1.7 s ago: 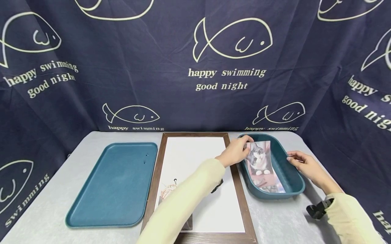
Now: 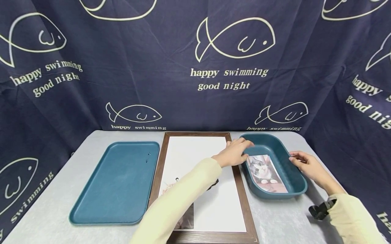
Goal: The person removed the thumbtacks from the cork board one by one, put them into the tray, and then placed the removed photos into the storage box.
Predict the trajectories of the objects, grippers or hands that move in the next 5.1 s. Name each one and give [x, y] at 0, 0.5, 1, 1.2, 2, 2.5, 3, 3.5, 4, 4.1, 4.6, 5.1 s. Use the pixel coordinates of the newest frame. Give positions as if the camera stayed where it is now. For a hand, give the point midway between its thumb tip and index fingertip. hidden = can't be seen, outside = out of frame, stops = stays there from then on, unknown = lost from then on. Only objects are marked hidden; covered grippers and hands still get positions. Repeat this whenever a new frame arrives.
left hand: [255, 151] [244, 151] [229, 151] [223, 151] [205, 156] [199, 160] [193, 165] [186, 172] [182, 178] stops
right hand: [295, 157] [295, 156] [296, 151] [291, 148] [263, 150] [249, 155] [233, 165] [219, 175] [206, 184] [204, 185] [195, 194] [192, 199]

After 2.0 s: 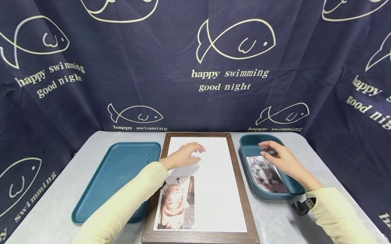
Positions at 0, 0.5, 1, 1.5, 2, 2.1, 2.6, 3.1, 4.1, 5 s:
left hand: [206, 156] [200, 160] [194, 165] [187, 172] [183, 178] stops
right hand: [264, 150] [250, 156] [234, 165] [220, 175] [207, 184] [205, 185] [196, 194] [193, 199] [193, 205] [193, 205]

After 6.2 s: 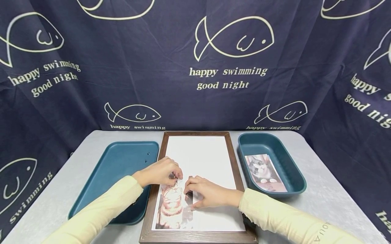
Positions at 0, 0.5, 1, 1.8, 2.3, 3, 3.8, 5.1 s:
left hand: [181, 180] [181, 180] [182, 180] [182, 180] [182, 180] [182, 180] [181, 178] [161, 164]

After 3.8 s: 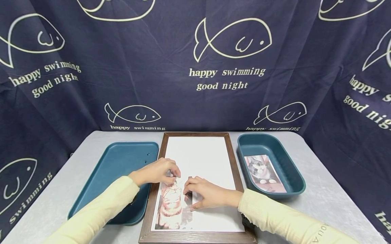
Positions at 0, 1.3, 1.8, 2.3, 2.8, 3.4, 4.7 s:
left hand: [180, 179] [160, 164] [153, 161] [151, 163] [149, 164] [150, 163] [168, 167]

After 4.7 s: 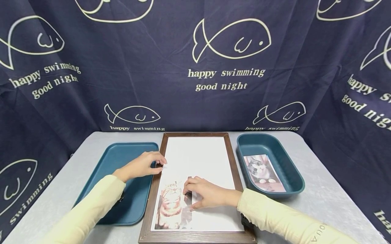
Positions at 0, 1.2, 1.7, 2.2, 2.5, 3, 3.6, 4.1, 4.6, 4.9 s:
left hand: [167, 167] [174, 180] stops
right hand: [190, 204] [190, 204] [190, 203] [190, 204] [190, 204] [190, 199] [199, 187] [216, 175] [233, 168] [244, 165]

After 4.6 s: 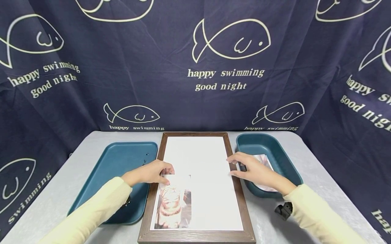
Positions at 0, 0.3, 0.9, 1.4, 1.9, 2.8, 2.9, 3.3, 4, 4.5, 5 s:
orange tabby cat photo: [173, 201] [174, 202] [174, 201] [173, 201] [174, 201] [174, 200] [174, 199] [173, 196] [178, 191] [188, 180] [204, 166]
left hand: [174, 181] [175, 181] [175, 181] [175, 181] [175, 181] [175, 177] [176, 176] [177, 172] [180, 165] [187, 156] [200, 146]
right hand: [233, 168] [243, 164] [262, 157] [278, 153] [290, 153] [292, 158] stops

